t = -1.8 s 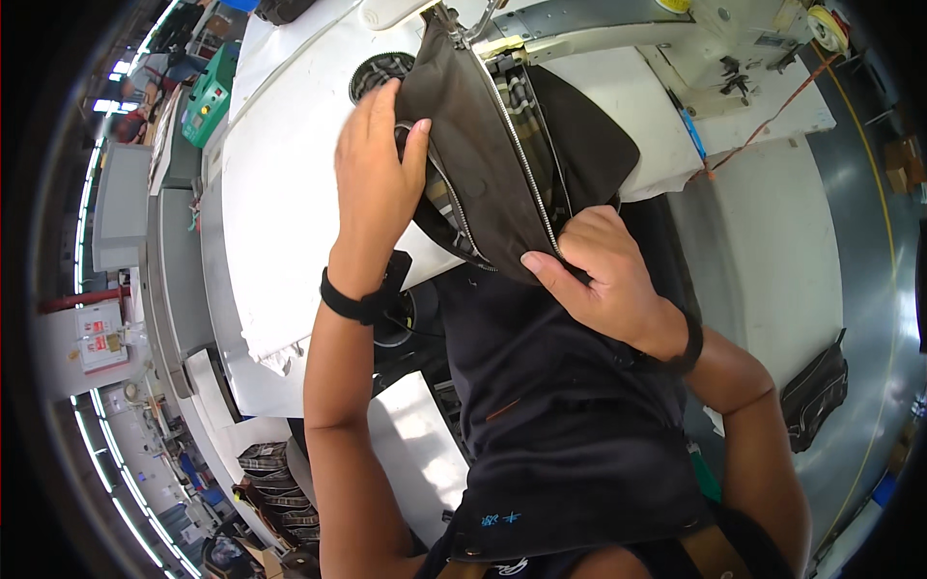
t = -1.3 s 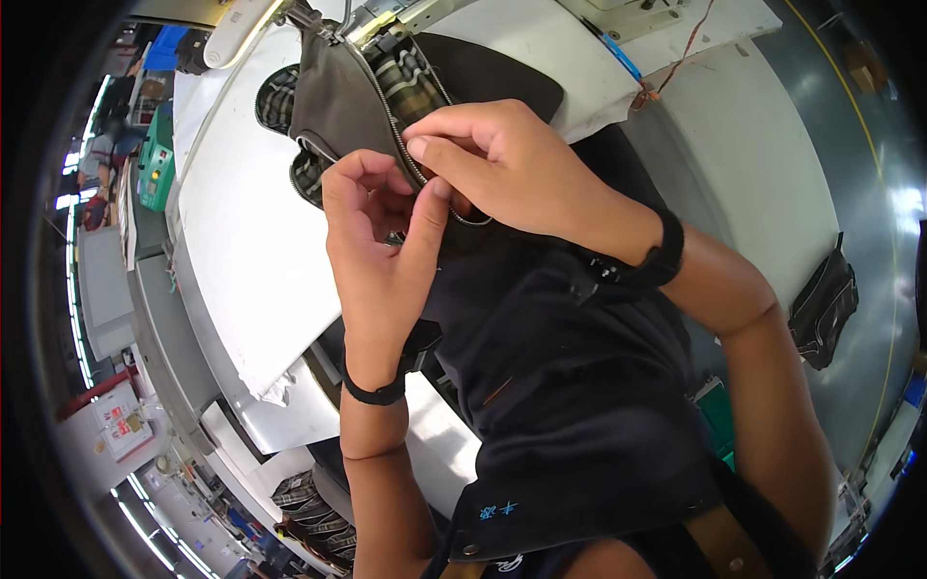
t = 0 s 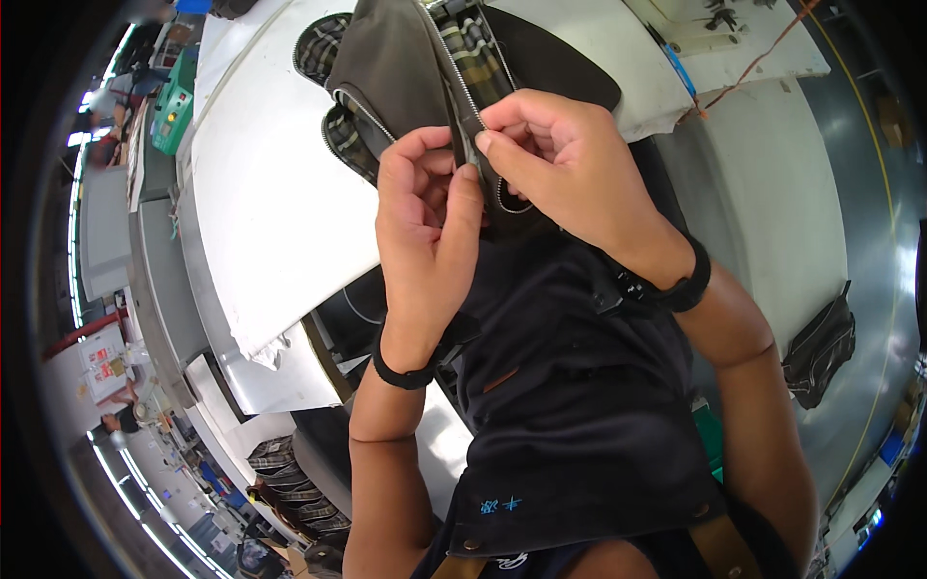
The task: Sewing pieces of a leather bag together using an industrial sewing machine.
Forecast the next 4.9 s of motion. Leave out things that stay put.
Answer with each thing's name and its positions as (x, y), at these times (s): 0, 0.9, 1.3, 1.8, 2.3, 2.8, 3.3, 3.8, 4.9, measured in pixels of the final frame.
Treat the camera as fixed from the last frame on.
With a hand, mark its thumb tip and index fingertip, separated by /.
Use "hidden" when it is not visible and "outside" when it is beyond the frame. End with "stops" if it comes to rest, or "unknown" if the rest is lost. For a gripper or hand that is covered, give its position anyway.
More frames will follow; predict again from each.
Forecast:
dark olive zippered bag with plaid lining: (423, 98) (426, 105) (423, 100) (414, 99) (416, 100) (417, 96) (395, 103) (391, 102) (387, 85)
left hand: (469, 168)/(447, 133) (545, 206)/(502, 139) (535, 226)/(510, 168) (397, 142)/(386, 171) (351, 102)/(366, 152) (367, 109)/(374, 149) (290, 109)/(304, 153) (314, 110)/(323, 156) (309, 58)/(309, 92)
right hand: (485, 142)/(478, 133) (515, 110)/(499, 115) (476, 136)/(478, 139) (473, 118)/(470, 132) (471, 112)/(451, 122) (466, 122)/(449, 138) (465, 118)/(453, 141) (478, 111)/(473, 133) (433, 35)/(421, 54)

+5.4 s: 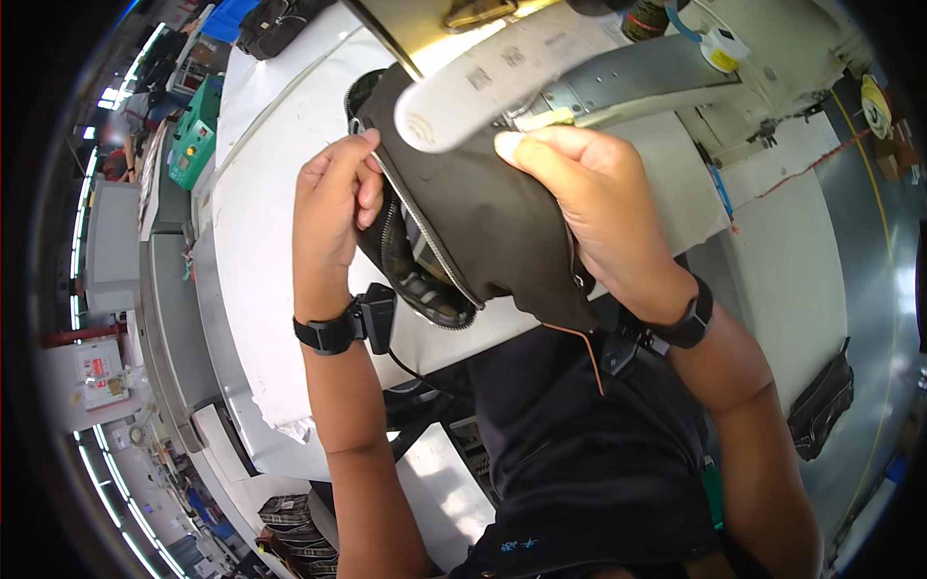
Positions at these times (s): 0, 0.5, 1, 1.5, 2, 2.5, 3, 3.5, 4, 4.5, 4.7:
dark olive zippered bag with plaid lining: (471, 206) (484, 214) (484, 210) (479, 225) (479, 206) (470, 184) (459, 195) (467, 215) (474, 218) (469, 229) (466, 231)
left hand: (369, 134)/(368, 168) (449, 275)/(430, 269) (460, 309)/(444, 303) (480, 342)/(456, 291) (554, 343)/(545, 274) (560, 335)/(546, 227) (571, 340)/(559, 242) (556, 328)/(562, 268) (484, 317)/(506, 285) (457, 330)/(470, 308) (460, 325)/(474, 300)
right hand: (513, 144)/(507, 169) (559, 291)/(600, 277) (545, 314)/(576, 279) (553, 315)/(561, 278) (560, 308)/(567, 280) (571, 289)/(571, 299) (581, 298)/(573, 305) (581, 300)/(580, 310) (570, 294)/(580, 316) (582, 292)/(594, 313) (583, 288)/(600, 311)

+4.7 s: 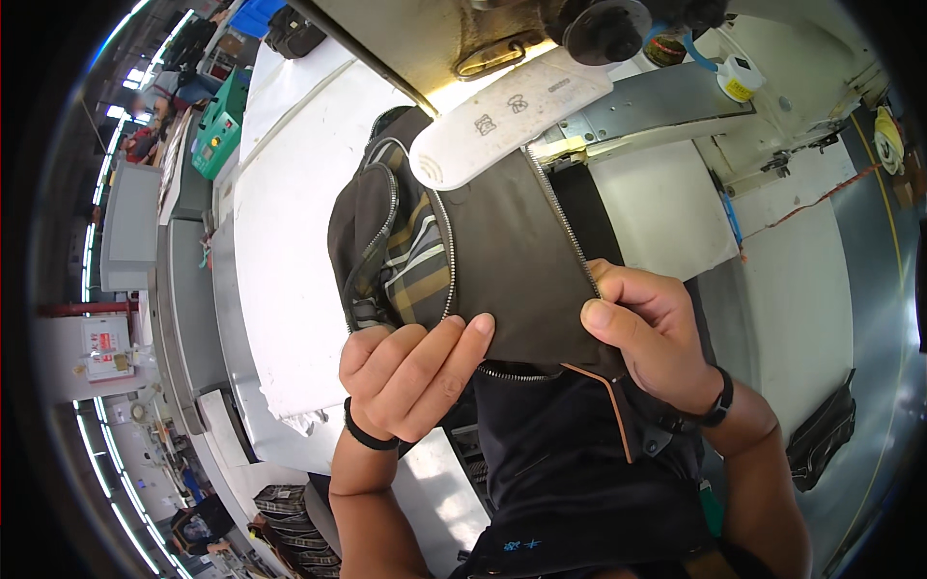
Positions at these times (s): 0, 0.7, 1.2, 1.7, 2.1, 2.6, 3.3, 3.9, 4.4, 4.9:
dark olive zippered bag with plaid lining: (478, 249) (453, 210) (439, 190) (471, 177) (487, 168) (483, 173) (479, 169) (487, 167) (486, 167) (492, 175)
left hand: (467, 337)/(481, 315) (450, 259)/(451, 231) (487, 248)/(504, 211) (516, 244)/(528, 191) (504, 228)/(531, 191) (516, 227)/(528, 190) (518, 208)/(524, 164) (522, 180)/(503, 185) (531, 183)/(497, 185) (504, 158)/(516, 172)
right hand: (584, 312)/(600, 334) (547, 215)/(552, 246) (539, 198)/(530, 215) (534, 159)/(521, 191) (560, 193)/(550, 187) (565, 200)/(561, 184) (552, 196)/(551, 173) (547, 199)/(542, 172) (545, 200)/(537, 184) (552, 193)/(547, 178)

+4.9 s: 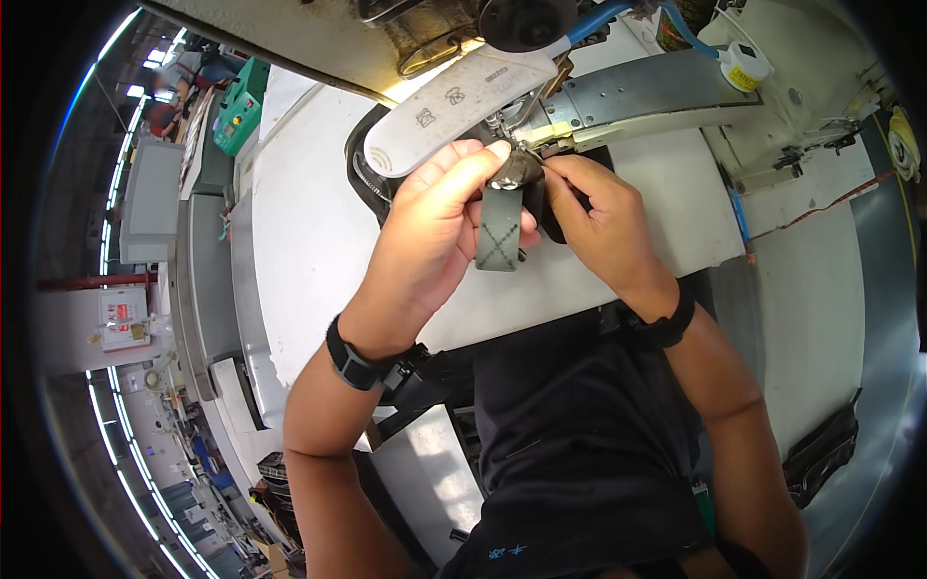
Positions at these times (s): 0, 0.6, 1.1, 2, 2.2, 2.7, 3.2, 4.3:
dark olive zippered bag with plaid lining: (485, 159) (502, 178) (506, 182) (543, 182) (544, 184) (547, 175) stops
left hand: (492, 143)/(508, 156) (513, 157)/(505, 166) (479, 191)/(498, 153) (503, 215)/(524, 163) (510, 218)/(527, 165) (514, 197)/(517, 162) (517, 209)/(526, 162) (512, 213)/(529, 167)
right hand: (547, 178)/(543, 163) (573, 141)/(597, 152) (572, 135)/(598, 142) (578, 105)/(578, 101) (570, 112)/(558, 108) (571, 115)/(580, 114) (562, 112)/(556, 115) (540, 126)/(543, 98)

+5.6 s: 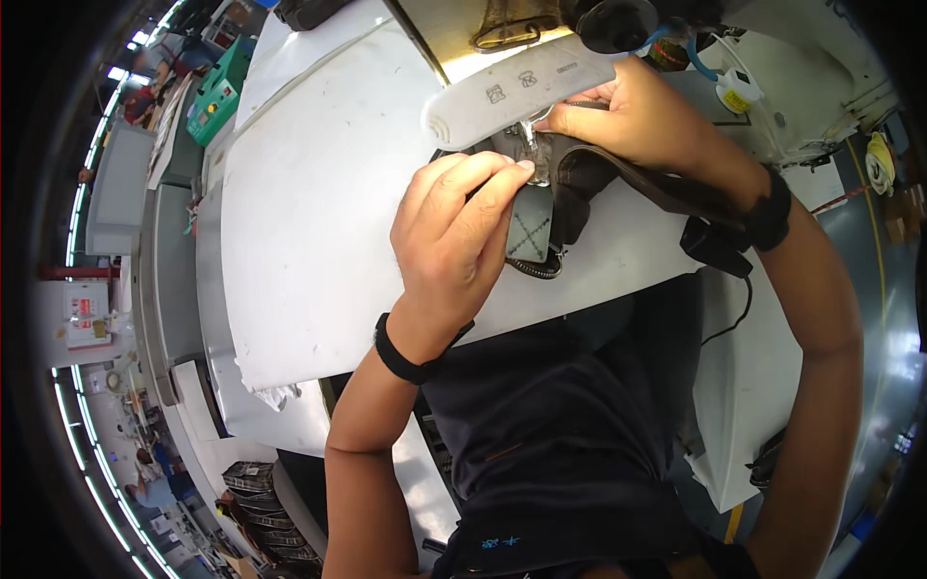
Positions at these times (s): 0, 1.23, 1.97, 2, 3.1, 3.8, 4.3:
left hand: (503, 191)/(522, 168) (517, 201)/(528, 169) (517, 194)/(527, 159) (516, 194)/(527, 159) (518, 184)/(521, 148) (490, 153)/(483, 140) (496, 186)/(518, 149)
right hand: (544, 115)/(540, 120) (544, 111)/(537, 104) (534, 111)/(520, 102) (534, 111)/(520, 102) (537, 103)/(537, 108) (573, 101)/(589, 116) (566, 105)/(583, 118)

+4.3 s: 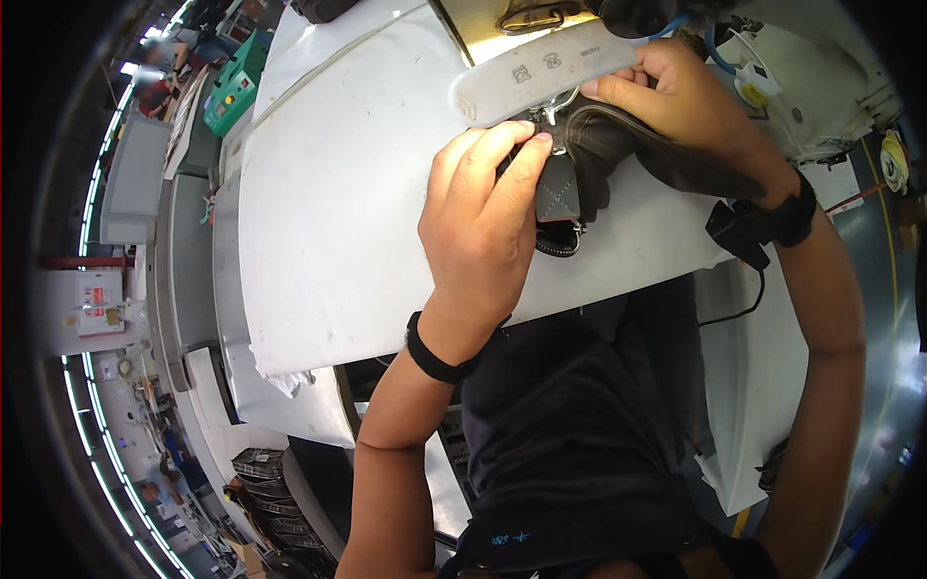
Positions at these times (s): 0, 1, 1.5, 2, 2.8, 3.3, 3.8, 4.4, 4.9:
dark olive zippered bag with plaid lining: (579, 156) (584, 154) (583, 154) (588, 150) (585, 152) (582, 153) (582, 149) (578, 162) (561, 213)
left hand: (518, 173)/(540, 136) (536, 166)/(556, 137) (536, 171)/(544, 137) (533, 173)/(563, 141) (537, 167)/(551, 135) (529, 161)/(549, 131) (538, 155)/(548, 127) (547, 166)/(507, 135) (522, 116)/(512, 112)
right hand: (587, 94)/(603, 108) (587, 93)/(597, 97) (588, 89)/(597, 96) (591, 82)/(591, 92) (583, 83)/(593, 96) (584, 80)/(598, 94) (586, 79)/(599, 93) (617, 116)/(621, 109) (579, 169)/(568, 158)

